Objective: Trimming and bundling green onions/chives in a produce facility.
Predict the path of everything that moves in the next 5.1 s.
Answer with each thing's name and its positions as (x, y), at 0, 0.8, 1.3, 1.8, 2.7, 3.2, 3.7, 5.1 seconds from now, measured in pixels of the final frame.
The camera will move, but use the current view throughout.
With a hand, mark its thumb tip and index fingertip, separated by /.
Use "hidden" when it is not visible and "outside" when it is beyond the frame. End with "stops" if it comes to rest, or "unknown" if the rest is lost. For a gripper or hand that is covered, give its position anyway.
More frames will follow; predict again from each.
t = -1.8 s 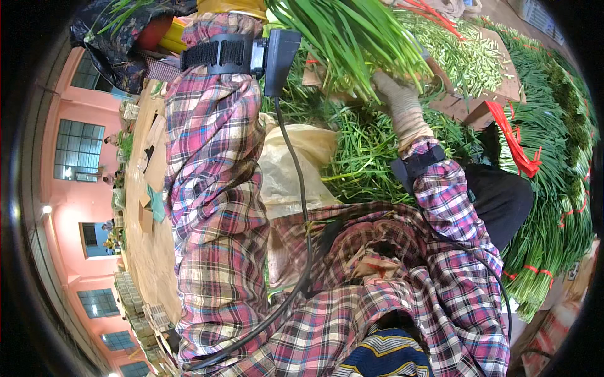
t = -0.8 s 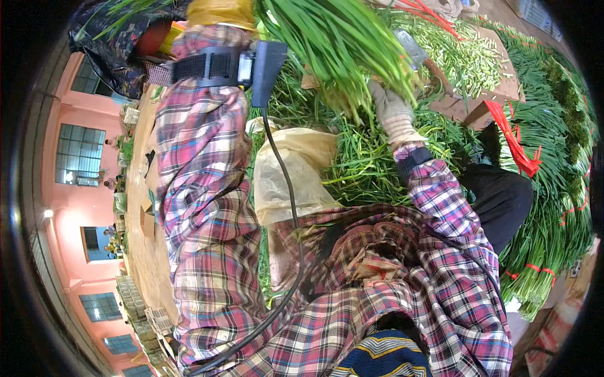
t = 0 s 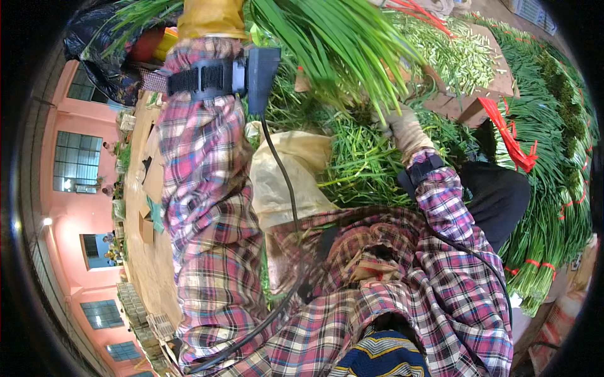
bunch of green chives: (326, 40) (335, 43) (341, 42) (313, 48) (331, 32) (326, 25) (340, 58) (305, 53)
right hand: (381, 107)/(380, 100) (386, 134)/(386, 130) (355, 111)/(352, 100) (359, 96)/(355, 74) (383, 58)/(388, 36) (321, 31)/outside (346, 19)/(341, 10) (372, 89)/(375, 84)

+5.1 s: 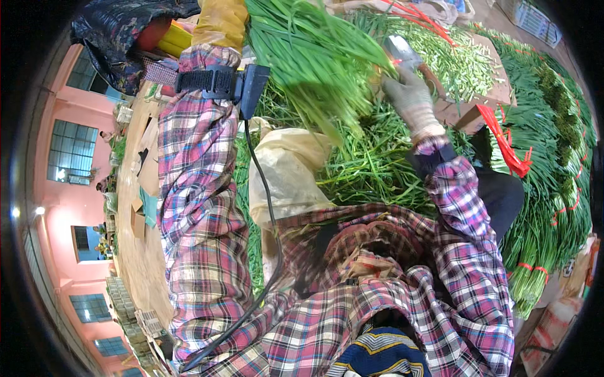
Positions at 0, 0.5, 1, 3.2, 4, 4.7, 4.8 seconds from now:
bunch of green chives: (307, 52) (313, 43) (310, 45) (278, 50) (279, 62) (286, 59) (301, 57)
left hand: outside outside outside (192, 22)/(209, 11) (186, 26)/(196, 17) (210, 12)/outside outside
right hand: (371, 89)/(374, 85) (414, 84)/(410, 83) (356, 94)/(356, 81) (395, 91)/(396, 84) (369, 98)/(377, 97) (365, 101)/(364, 91) (364, 102)/(365, 96)

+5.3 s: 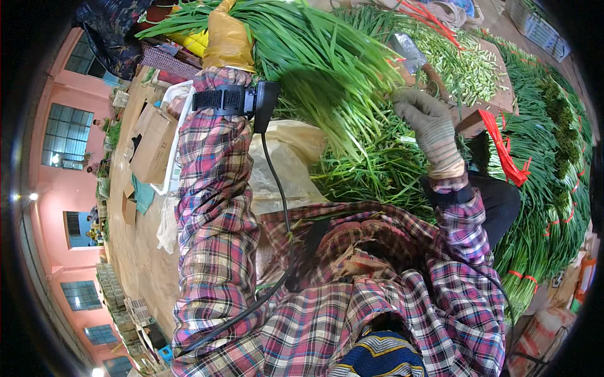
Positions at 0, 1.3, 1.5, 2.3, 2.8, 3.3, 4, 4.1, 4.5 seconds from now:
bunch of green chives: (307, 55) (319, 52) (324, 45) (322, 42) (313, 43) (292, 76) (303, 89) (302, 83) (286, 96)
left hand: outside outside outside outside (240, 5)/outside (200, 58)/(210, 48) (204, 55)/(212, 52) (206, 43)/(215, 40) (179, 57)/(185, 56)
right hand: (403, 102)/(401, 94) (382, 107)/(387, 92) (352, 124)/(355, 96) (392, 138)/(390, 134) (377, 128)/(380, 105) (391, 105)/(391, 91) (420, 92)/(421, 71) (384, 103)/(391, 87) (412, 139)/(411, 130)

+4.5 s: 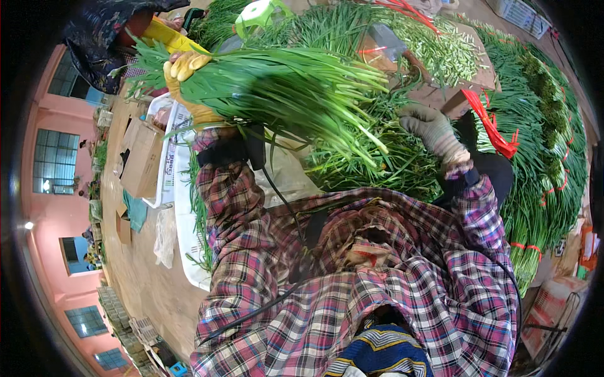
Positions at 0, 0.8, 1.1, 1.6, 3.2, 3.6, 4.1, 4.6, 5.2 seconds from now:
bunch of green chives: (274, 90) (281, 94) (287, 95) (279, 96) (263, 88) (276, 70) (301, 33) (302, 33) (347, 72)
left hand: (166, 60)/(172, 58) (173, 45)/(181, 42) (179, 43)/(191, 37) (161, 58)/(170, 50) (182, 41)/(190, 32) outside outside outside (337, 9)/(347, 12)
right hand: (400, 121)/(398, 114) (354, 71)/(350, 63) (420, 26)/(406, 13) (422, 96)/(427, 88) (440, 130)/(438, 122) (366, 106)/(354, 88) (416, 120)/(415, 127) (426, 105)/(419, 102) outside

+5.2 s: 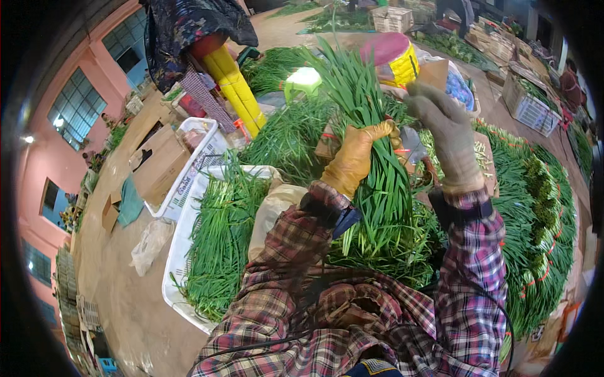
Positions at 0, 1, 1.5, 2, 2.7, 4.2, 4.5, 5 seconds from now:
bunch of green chives: (379, 174) (390, 184) (387, 185) (350, 184) (338, 183) (348, 181) (351, 166) (343, 165)
single long chive stalk: hidden (412, 124) (454, 121) (494, 148) hidden hidden hidden hidden
left hand: (389, 121)/(394, 125) (398, 138)/(408, 137) (391, 138)/(399, 137) (325, 135)/(334, 130) (313, 139)/(324, 140) (331, 130)/(338, 119) (332, 122)/(338, 110) (288, 100)/(298, 105)
right hand: (418, 102)/(412, 89) (400, 42)/(402, 44) (389, 4)/(389, 5) (327, 55)/(331, 53) (311, 74)/(314, 72) (453, 210)/(449, 200) (376, 200)/(383, 173) (438, 173)/(439, 158)

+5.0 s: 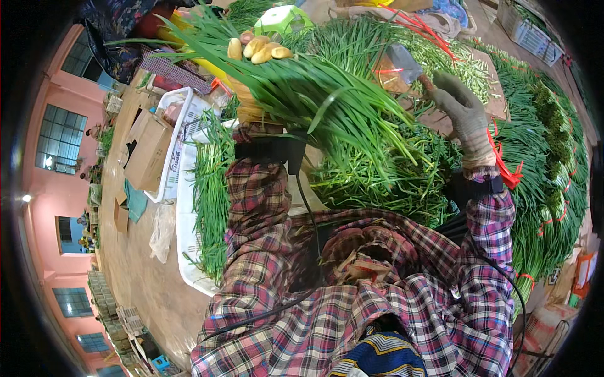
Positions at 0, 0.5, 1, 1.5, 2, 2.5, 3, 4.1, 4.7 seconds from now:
bunch of green chives: (316, 94) (329, 118) (345, 106) (341, 109) (317, 103) (326, 95) (325, 99) hidden (334, 108)
left hand: (230, 39)/(242, 40) (250, 32)/(266, 32) (295, 29)/(314, 29) (281, 34)/(298, 36) (242, 30)/(258, 31) (270, 30)/(281, 33) (265, 37)/(277, 41) unknown
right hand: (438, 90)/(437, 73) (380, 112)/(356, 115) (369, 83)/(371, 70) (460, 75)/(444, 68) (485, 138)/(485, 135) (359, 121)/(363, 109) (369, 118)/(370, 101) (356, 123)/(365, 107) (465, 112)/(443, 88)

